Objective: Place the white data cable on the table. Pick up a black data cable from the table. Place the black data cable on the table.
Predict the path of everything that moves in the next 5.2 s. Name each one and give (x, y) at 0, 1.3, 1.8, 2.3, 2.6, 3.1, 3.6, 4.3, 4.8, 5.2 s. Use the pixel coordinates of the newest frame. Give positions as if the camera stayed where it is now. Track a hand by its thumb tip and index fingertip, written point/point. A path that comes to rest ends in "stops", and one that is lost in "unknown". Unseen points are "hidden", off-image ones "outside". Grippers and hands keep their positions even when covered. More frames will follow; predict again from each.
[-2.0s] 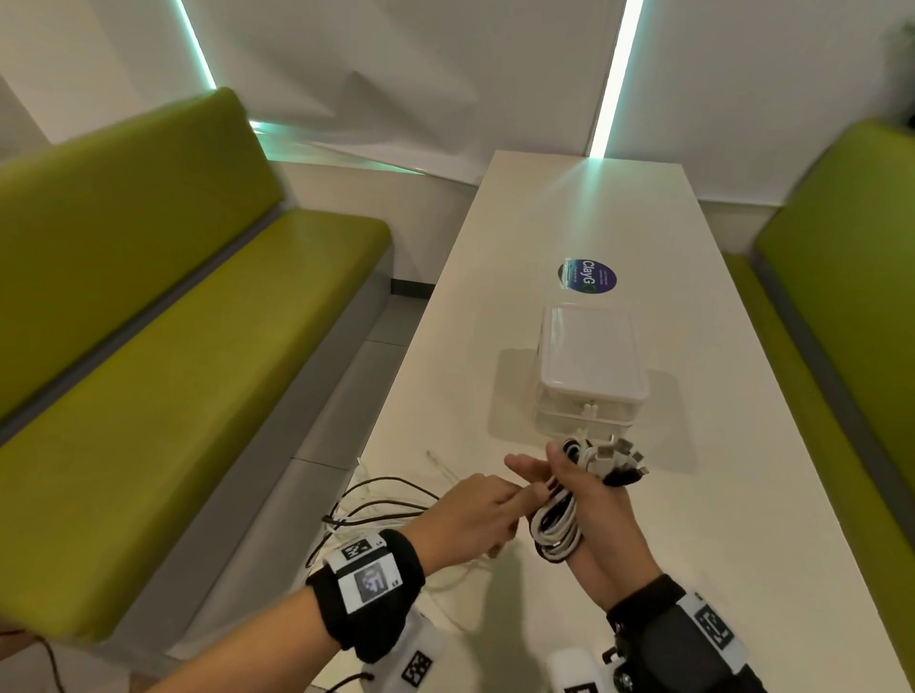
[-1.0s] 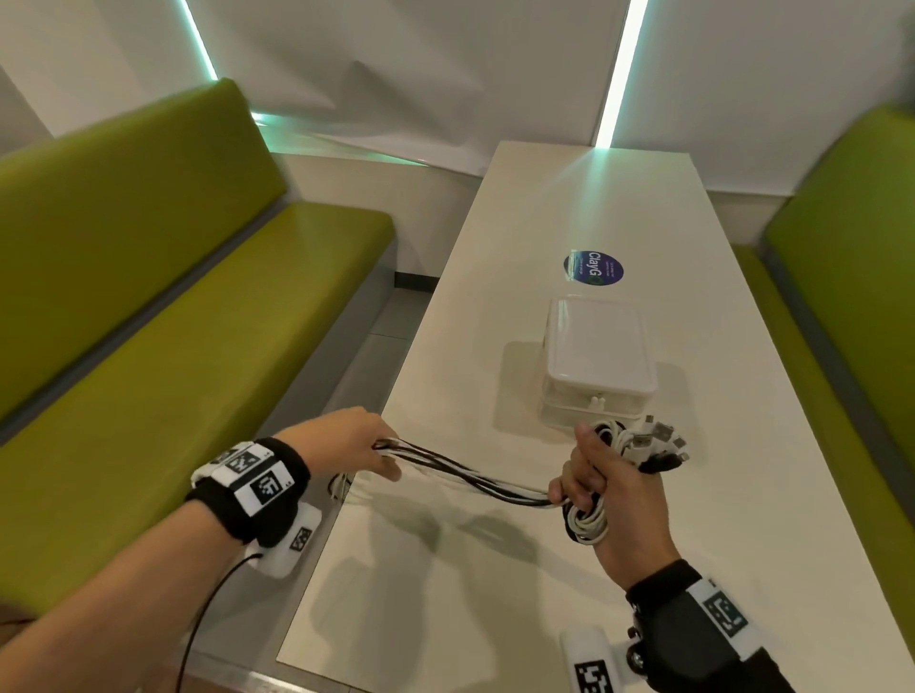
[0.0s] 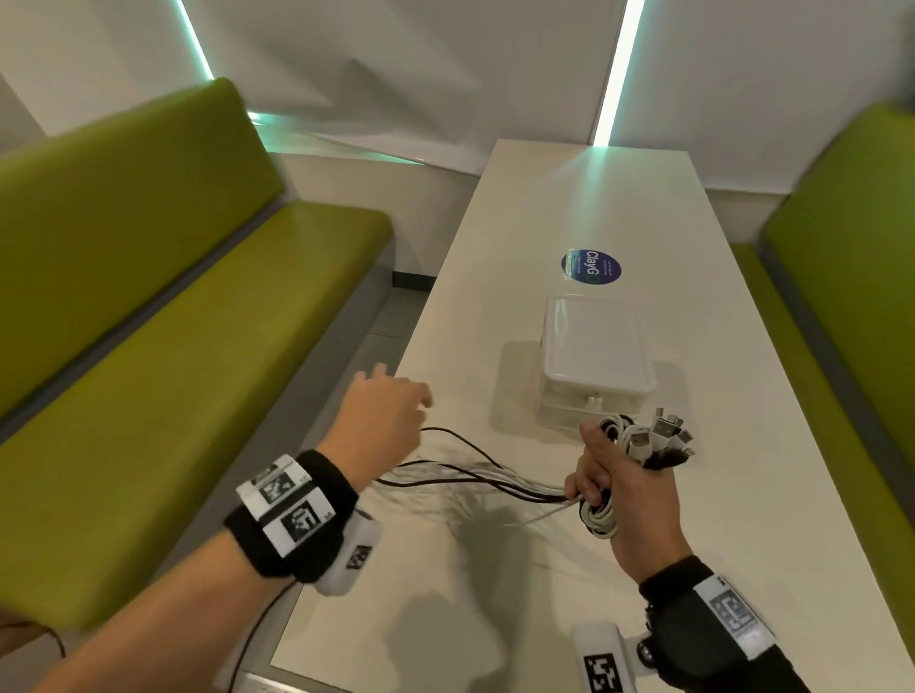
bundle of black and white data cables: (612, 474) (534, 525) (534, 529) (546, 539) (557, 512) (559, 490) (553, 496) (571, 492) (577, 471) (604, 448)
left hand: (421, 408)/(431, 397) (510, 533)/(486, 514) (503, 514)/(479, 510) (525, 524)/(490, 522) (510, 518)/(471, 508) (521, 473)/(488, 496) (530, 504)/(509, 509) (544, 507)/(539, 513) (539, 533)/(507, 524) (422, 452)/(390, 461)
right hand: (583, 426)/(602, 459) (503, 572)/(507, 532) (525, 555)/(524, 548) (532, 570)/(532, 577) (526, 515)/(536, 531) (521, 436)/(535, 479) (508, 467)/(518, 477) (527, 465)/(528, 461) (556, 415)/(576, 451) (580, 401)/(602, 426)

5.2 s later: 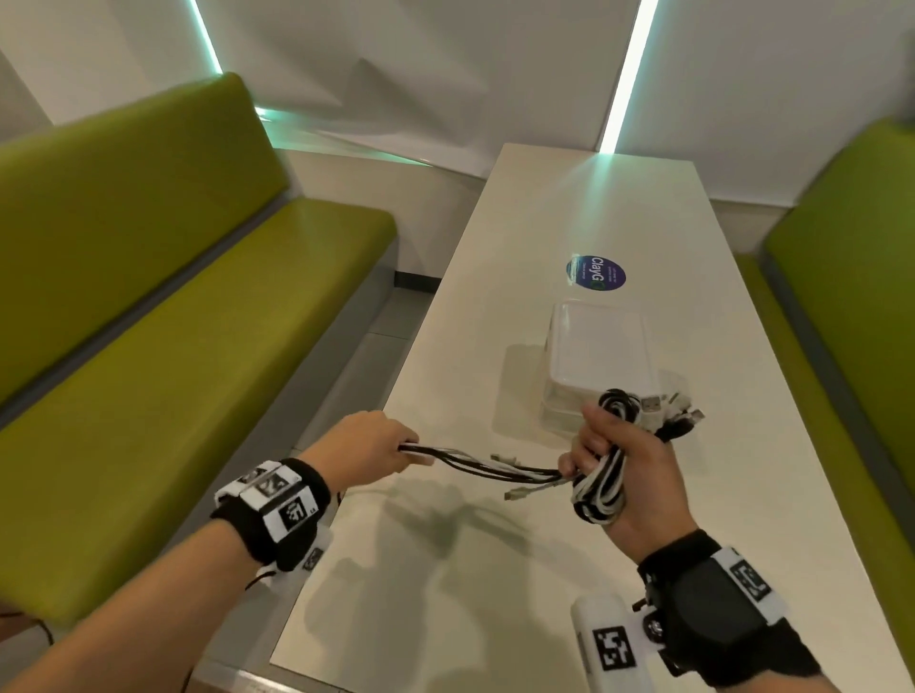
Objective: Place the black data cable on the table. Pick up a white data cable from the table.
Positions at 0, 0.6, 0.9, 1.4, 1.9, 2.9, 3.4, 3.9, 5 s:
bundle of black and white data cables: (610, 454) (609, 465) (597, 461) (638, 453) (628, 466) (624, 484) (583, 507) (574, 522) (603, 474)
left hand: (426, 453)/(394, 462) (446, 504)/(444, 449) (567, 558)/(575, 422) (560, 511)/(521, 503) (541, 529)/(521, 516) (575, 516)/(576, 500) (561, 529)/(548, 468) (564, 541)/(560, 467) (539, 434)/(526, 468)
right hand: (589, 407)/(612, 433) (566, 437)/(595, 451) (556, 431)/(580, 445) (610, 405)/(642, 446) (572, 446)/(593, 440) (569, 478)/(584, 485) (540, 536)/(536, 490) (540, 570)/(554, 548) (555, 450)/(573, 460)

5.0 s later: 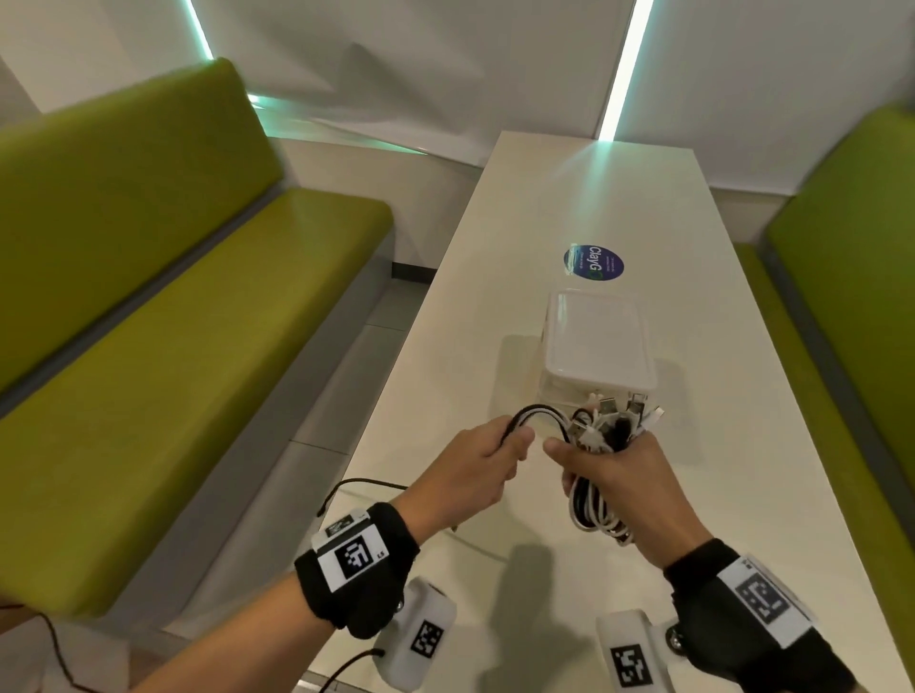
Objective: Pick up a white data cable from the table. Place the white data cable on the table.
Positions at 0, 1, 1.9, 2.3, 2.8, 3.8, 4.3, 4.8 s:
bundle of black and white data cables: (596, 464) (563, 487) (570, 445) (592, 455) (599, 478) (575, 491) (589, 547) (622, 547)
left hand: (532, 424)/(519, 459) (547, 513)/(592, 426) (550, 479)/(548, 377) (581, 463)/(582, 426) (537, 517)/(546, 511) (524, 419)/(556, 446) (566, 486)/(562, 464) (637, 529)/(597, 453)
right hand: (548, 440)/(566, 450) (524, 460)/(529, 423) (541, 428)/(547, 430) (557, 437)/(559, 443) (560, 463)/(579, 449) (539, 470)/(542, 443) (552, 520)/(549, 487) (582, 510)/(586, 480)

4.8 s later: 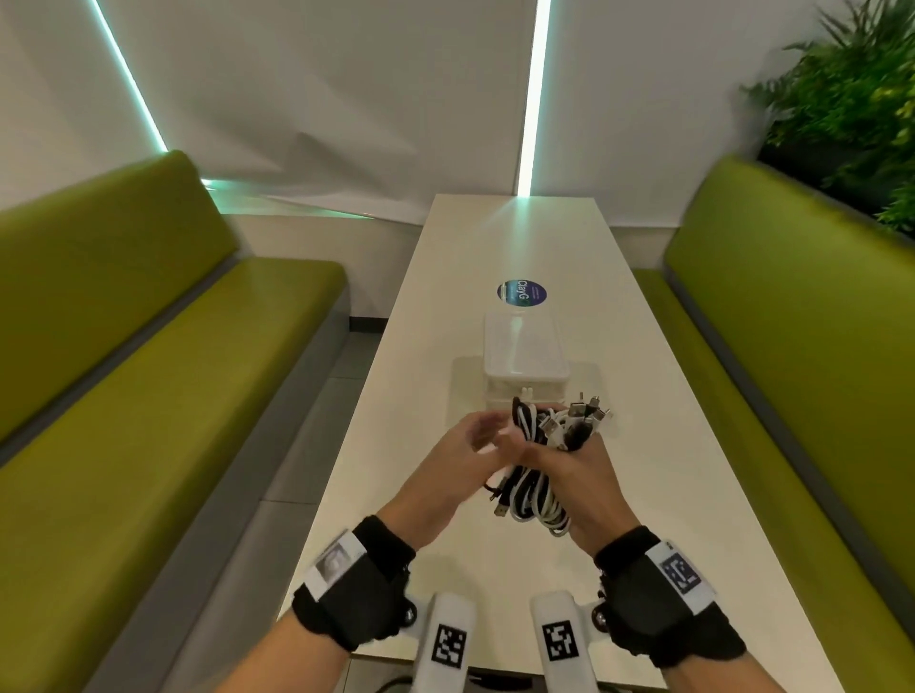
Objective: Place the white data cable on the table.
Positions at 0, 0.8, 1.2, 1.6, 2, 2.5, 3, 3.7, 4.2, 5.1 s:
bundle of black and white data cables: (536, 464) (541, 439) (535, 443) (528, 457) (523, 449) (543, 458) (583, 442) (562, 408) (567, 419) (574, 437)
clear plastic drawer: hidden (523, 396) (523, 396) (523, 396) (523, 396) (523, 396) (523, 396) (517, 396) (518, 411) (516, 434)
left hand: (536, 439)/(518, 412) (554, 496)/(555, 470) (539, 497)/(531, 481) (546, 499)/(558, 458) (534, 501)/(544, 476) (555, 502)/(561, 489) (539, 430)/(532, 446) (522, 439)/(522, 427) (522, 469)/(529, 449) (529, 446)/(507, 454)
right hand: (506, 444)/(506, 422) (506, 432)/(516, 398) (533, 421)/(515, 377) (502, 443)/(498, 419) (494, 436)/(491, 408) (522, 448)/(517, 441) (566, 432)/(576, 433) (545, 407)/(530, 363) (558, 425)/(548, 403) (560, 442)/(557, 440)

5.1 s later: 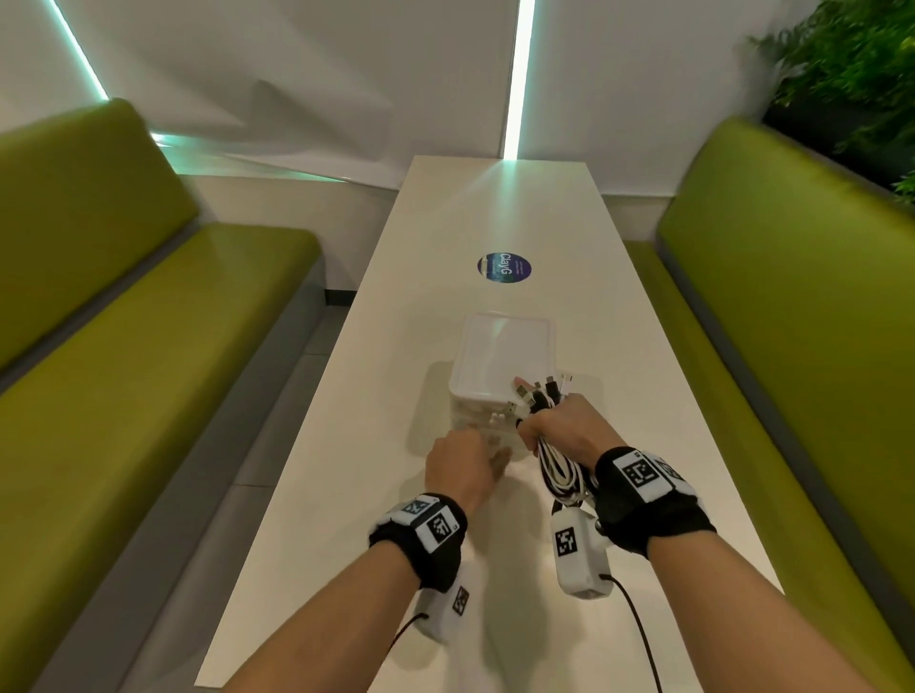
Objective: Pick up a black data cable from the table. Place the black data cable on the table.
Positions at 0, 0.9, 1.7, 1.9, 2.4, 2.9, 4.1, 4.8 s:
bundle of black and white data cables: (555, 443) (559, 478) (498, 504) (487, 501) (490, 493) (491, 486) (487, 488) (490, 498)
white plastic storage box: (502, 370) (490, 406) (482, 429) (482, 429) (482, 429) (482, 429) (493, 410) (489, 417)
clear plastic drawer: (489, 434) (492, 511) (474, 566) (467, 564) (473, 549) (485, 566) stops
left hand: (505, 446)/(480, 454) (516, 534)/(478, 542) (486, 577)/(497, 569) (489, 575)/(477, 577) (493, 570)/(484, 543) (484, 481)/(480, 451) (485, 519)/(499, 415) (495, 508)/(501, 419)
right hand: (539, 449)/(535, 447) (533, 488)/(538, 472) (475, 497)/(511, 460) (460, 499)/(506, 474) (459, 485)/(510, 472) (470, 474)/(507, 456) (472, 503)/(507, 510) (472, 541)/(509, 476)

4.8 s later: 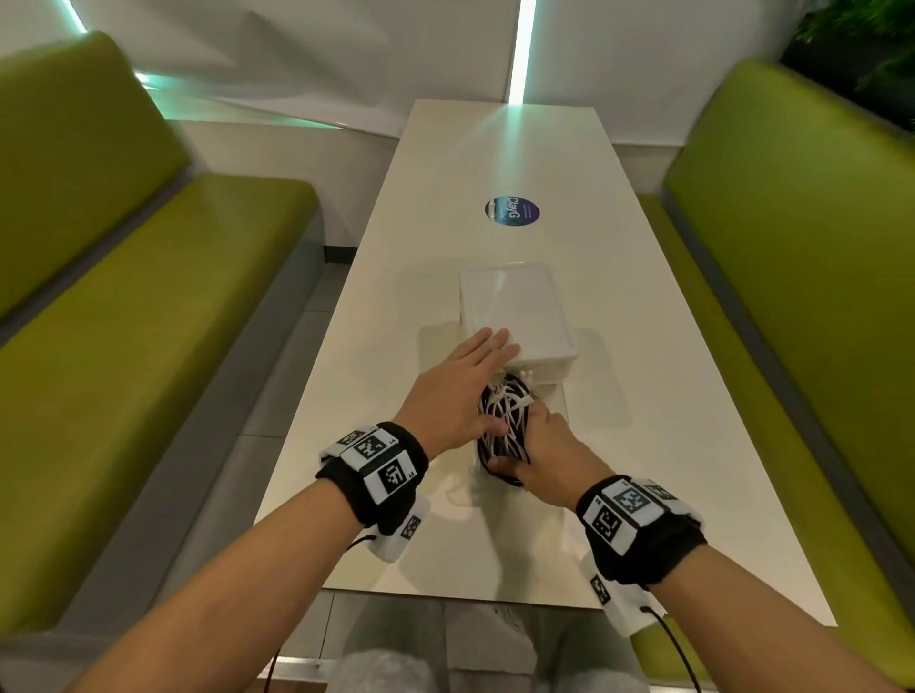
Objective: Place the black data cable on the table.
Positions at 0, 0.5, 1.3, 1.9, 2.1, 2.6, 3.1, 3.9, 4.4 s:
bundle of black and white data cables: (505, 420) (506, 420) (508, 420) (500, 425) (504, 419) (512, 419) (509, 429) (524, 431) (504, 426)
left hand: (511, 426)/(518, 342) (496, 417)/(516, 339) (501, 471)/(517, 347) (471, 470)/(517, 347) (476, 449)/(518, 347) (482, 416)/(516, 347) (486, 457)/(517, 348) (502, 426)/(513, 351) (467, 466)/(458, 436)
right hand: (488, 458)/(523, 402) (479, 476)/(521, 373) (498, 457)/(515, 399) (507, 469)/(520, 415) (478, 467)/(507, 403) (482, 431)/(499, 402) (491, 426)/(516, 413) (489, 422)/(497, 410) (494, 410)/(529, 405)

